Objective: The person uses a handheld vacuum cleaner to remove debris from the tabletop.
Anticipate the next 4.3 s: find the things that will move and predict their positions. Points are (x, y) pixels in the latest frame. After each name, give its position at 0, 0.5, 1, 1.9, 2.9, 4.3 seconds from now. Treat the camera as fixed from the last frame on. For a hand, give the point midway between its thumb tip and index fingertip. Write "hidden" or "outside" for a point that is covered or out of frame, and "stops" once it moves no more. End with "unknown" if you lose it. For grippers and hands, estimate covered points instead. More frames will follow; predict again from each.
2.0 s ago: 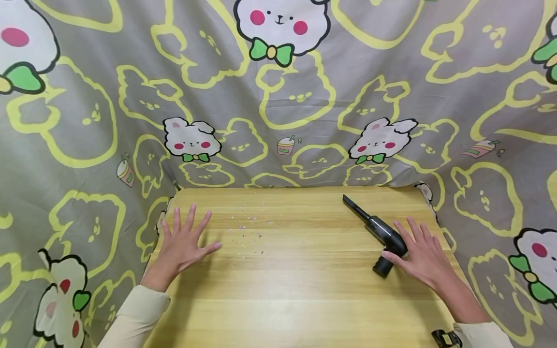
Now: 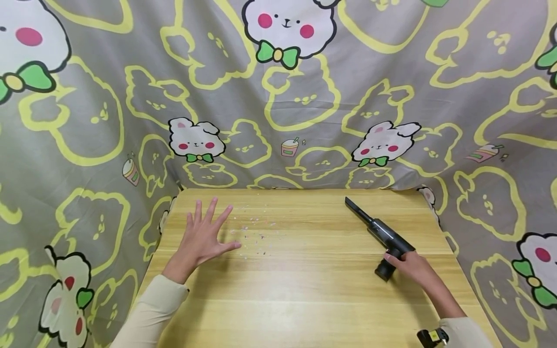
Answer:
black handheld vacuum cleaner: (383, 233) (383, 230) (382, 231) (381, 230) (380, 222) (370, 228)
right hand: (397, 264) (399, 257) (404, 253) (401, 254) (395, 242) (382, 243)

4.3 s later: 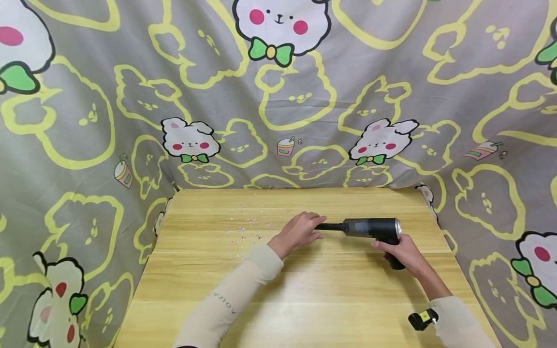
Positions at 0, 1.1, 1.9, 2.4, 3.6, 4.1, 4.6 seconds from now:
black handheld vacuum cleaner: (367, 228) (364, 239) (362, 248) (362, 248) (348, 244) (340, 240) (334, 236)
left hand: (327, 228) (334, 237) (331, 243) (331, 244) (318, 240) (312, 237) (307, 234)
right hand: (379, 242) (376, 256) (373, 267) (374, 267) (359, 261) (351, 256) (346, 253)

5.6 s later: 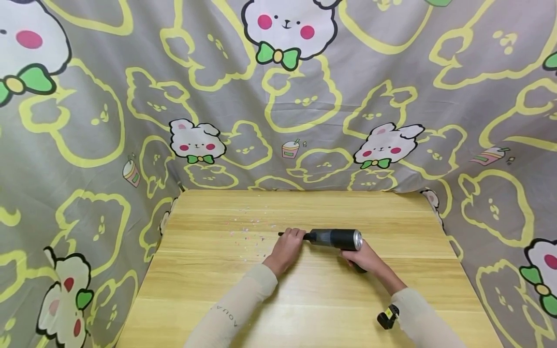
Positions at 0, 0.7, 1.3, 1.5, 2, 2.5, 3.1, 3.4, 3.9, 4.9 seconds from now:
left hand: (302, 235) (296, 234) (295, 232) (295, 232) (298, 232) (302, 231) (304, 229) (304, 228) (305, 225) (309, 224)

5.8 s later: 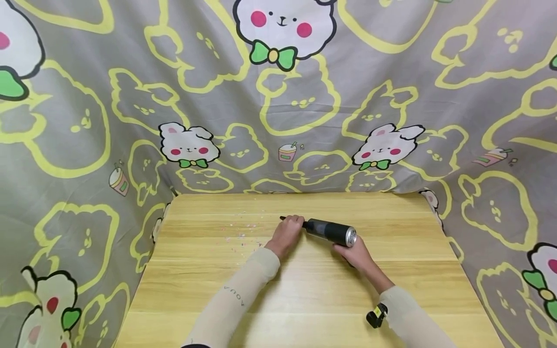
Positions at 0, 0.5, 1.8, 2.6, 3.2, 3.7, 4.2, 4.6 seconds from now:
black handheld vacuum cleaner: (325, 229) (319, 227) (308, 221) (300, 217) (294, 214) (291, 211) (292, 212) (298, 215)
left hand: (300, 223) (295, 221) (284, 217) (277, 213) (271, 209) (269, 207) (269, 208) (275, 211)
right hand: (337, 245) (333, 242) (321, 234) (312, 232) (305, 228) (302, 226) (303, 226) (309, 229)

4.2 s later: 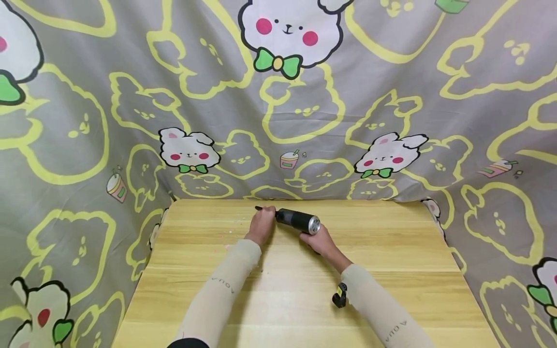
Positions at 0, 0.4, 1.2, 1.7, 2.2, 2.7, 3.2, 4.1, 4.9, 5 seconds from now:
black handheld vacuum cleaner: (292, 218) (299, 222) (307, 230) (313, 234) (317, 238) (317, 241) (318, 246) (320, 257) (320, 265) (319, 265)
left hand: (270, 215) (275, 218) (282, 225) (288, 229) (290, 233) (290, 236) (289, 241) (290, 251) (290, 259) (289, 259)
right hand: (304, 233) (310, 237) (319, 246) (325, 250) (327, 255) (327, 261) (328, 266) (331, 275) (331, 285) (330, 285)

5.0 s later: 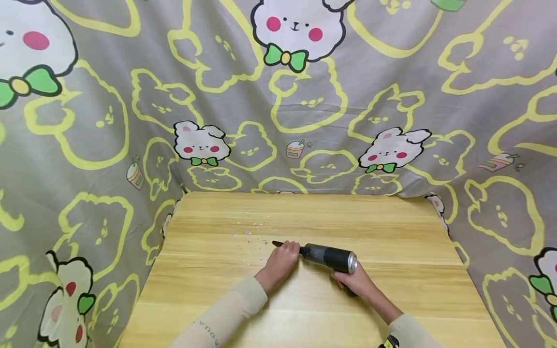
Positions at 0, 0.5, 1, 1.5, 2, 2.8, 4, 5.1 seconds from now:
black handheld vacuum cleaner: (324, 255) (323, 262) (322, 268) (320, 275) (321, 277) (318, 279) (312, 271) (313, 259)
left hand: (294, 249) (292, 256) (291, 260) (289, 266) (289, 271) (285, 276) (281, 264) (285, 253)
right hand: (334, 274) (333, 283) (332, 288) (330, 295) (331, 299) (329, 299) (324, 286) (326, 275)

